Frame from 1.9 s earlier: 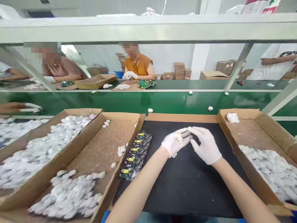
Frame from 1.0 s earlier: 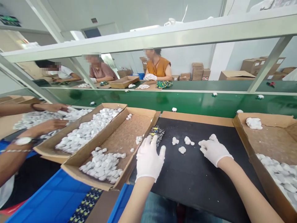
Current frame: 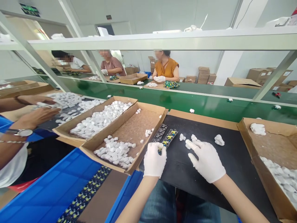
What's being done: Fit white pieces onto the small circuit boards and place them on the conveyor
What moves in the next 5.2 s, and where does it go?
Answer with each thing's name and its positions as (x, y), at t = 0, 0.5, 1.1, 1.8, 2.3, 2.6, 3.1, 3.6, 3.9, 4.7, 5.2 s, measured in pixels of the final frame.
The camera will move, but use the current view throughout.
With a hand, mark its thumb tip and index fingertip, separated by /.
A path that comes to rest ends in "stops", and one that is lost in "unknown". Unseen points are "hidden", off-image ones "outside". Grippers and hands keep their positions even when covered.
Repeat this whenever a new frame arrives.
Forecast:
circuit board strip with yellow components: (168, 139) (180, 172) (192, 168) (191, 176) (189, 174) (191, 173) (194, 169) (198, 173) (196, 172) (202, 170) (206, 167)
left hand: (162, 147)/(161, 147) (176, 179)/(179, 184) (191, 176)/(181, 163) (188, 184)/(181, 168) (195, 181)/(181, 170) (197, 181)/(183, 171) (188, 168)/(182, 156) (205, 185)/(192, 168) (200, 176)/(189, 167) (195, 159)/(198, 168) (188, 151)/(200, 164)
right hand: (192, 152)/(186, 142) (187, 161)/(181, 154) (194, 177)/(198, 154) (191, 183)/(193, 159) (186, 177)/(195, 174) (188, 176)/(194, 172) (193, 175)/(195, 158) (197, 177)/(199, 168) (193, 175)/(197, 169) (202, 175)/(198, 165) (209, 171)/(203, 162)

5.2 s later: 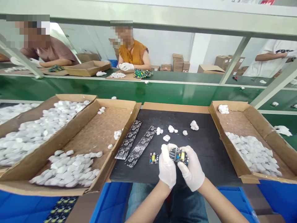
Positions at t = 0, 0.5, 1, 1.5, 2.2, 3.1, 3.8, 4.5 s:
circuit board strip with yellow components: (181, 155) (183, 160) (196, 164) (197, 166) (201, 164) stops
circuit board strip with yellow components: (141, 146) (141, 146) (141, 146) (141, 146) (141, 146) (142, 139) (180, 170) (189, 177)
small circuit board: (173, 154) (169, 156) (166, 158) stops
left hand: (161, 145)/(176, 154) (171, 153)/(170, 147) (197, 174)/(188, 157) (203, 174)/(188, 161) (211, 173)/(192, 164) (145, 141)/(139, 139) (173, 166)/(174, 165) (194, 205)/(187, 171)
right hand: (182, 160)/(178, 152) (182, 167)/(180, 147) (194, 167)/(191, 154) (193, 170)/(197, 165) (203, 163)/(198, 160) (199, 158)/(196, 149) (178, 178)/(180, 164) (181, 176)/(180, 168)

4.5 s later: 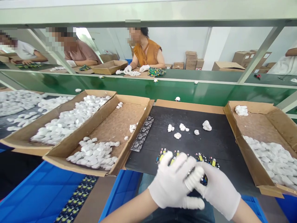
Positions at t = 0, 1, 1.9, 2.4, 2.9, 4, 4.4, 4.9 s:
circuit board strip with yellow components: (200, 177) (184, 186) (187, 165) (188, 168) (182, 165) (181, 169) (182, 170) (183, 182)
left hand: (207, 206)/(200, 170) (175, 171)/(181, 181) (183, 154)/(181, 154) (187, 160)/(176, 159) (164, 147)/(170, 161) (183, 158)/(178, 161) (174, 157)/(173, 162) (178, 174)/(177, 177)
right hand: (192, 175)/(191, 167) (177, 194)/(183, 182) (180, 165)/(181, 156) (179, 168)/(184, 163) (179, 169)/(179, 158) (179, 171)/(178, 156) (181, 171)/(181, 151) (178, 182)/(180, 181)

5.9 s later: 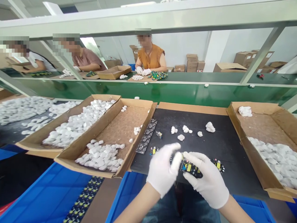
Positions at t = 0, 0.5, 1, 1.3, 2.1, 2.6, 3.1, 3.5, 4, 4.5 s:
circuit board strip with yellow components: (192, 168) (191, 174) (190, 172) (191, 179) (215, 177) (221, 166) stops
circuit board strip with yellow components: (147, 136) (147, 136) (147, 136) (147, 136) (147, 136) (147, 136) (150, 129) (149, 122) (175, 192) (186, 172)
small circuit board: hidden hidden hidden hidden (200, 175) (195, 161) (191, 151) stops
left hand: (178, 151)/(180, 146) (186, 164)/(186, 172) (182, 159)/(182, 163) (186, 164)/(181, 171) (195, 154)/(202, 170) (195, 142)/(194, 135) (151, 135)/(150, 133) (150, 131)/(144, 118) (183, 181)/(198, 189) (170, 161)/(175, 153)
right hand: (188, 169)/(183, 154) (189, 184)/(188, 161) (186, 173)/(190, 170) (183, 181)/(189, 175) (209, 180)/(206, 170) (224, 163)/(228, 151) (229, 162)/(226, 154) (244, 166)/(239, 152) (195, 169)/(182, 158) (209, 169)/(201, 169)

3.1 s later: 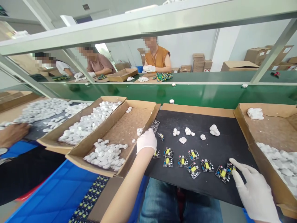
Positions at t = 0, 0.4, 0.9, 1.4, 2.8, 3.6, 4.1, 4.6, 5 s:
circuit board strip with yellow components: (152, 131) (150, 124) (171, 199) (185, 178) (188, 184) (185, 186) (183, 184) (192, 187) (191, 178)
left hand: (152, 137)/(152, 134) (150, 134)/(145, 120) (180, 188)/(196, 198) (166, 166)/(174, 157) (153, 137)/(155, 134) (181, 172)/(177, 177) (174, 159)/(177, 183) (155, 128)/(155, 126) (181, 161)/(181, 164)
right hand: (234, 169)/(231, 160) (251, 176)/(246, 160) (195, 175)/(181, 163) (211, 177)/(202, 175) (188, 188)/(188, 176) (181, 185)/(183, 177) (177, 187)/(180, 179) (188, 189)/(184, 171) (186, 178)/(185, 163)

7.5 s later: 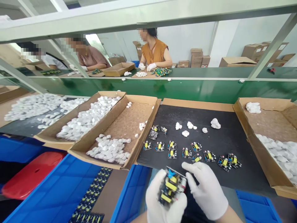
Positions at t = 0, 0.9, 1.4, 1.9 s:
circuit board strip with yellow components: (171, 188) (196, 180) (205, 176) (240, 173)
left hand: (181, 187)/(180, 176) (197, 185)/(187, 176) (196, 170)/(196, 173) unknown

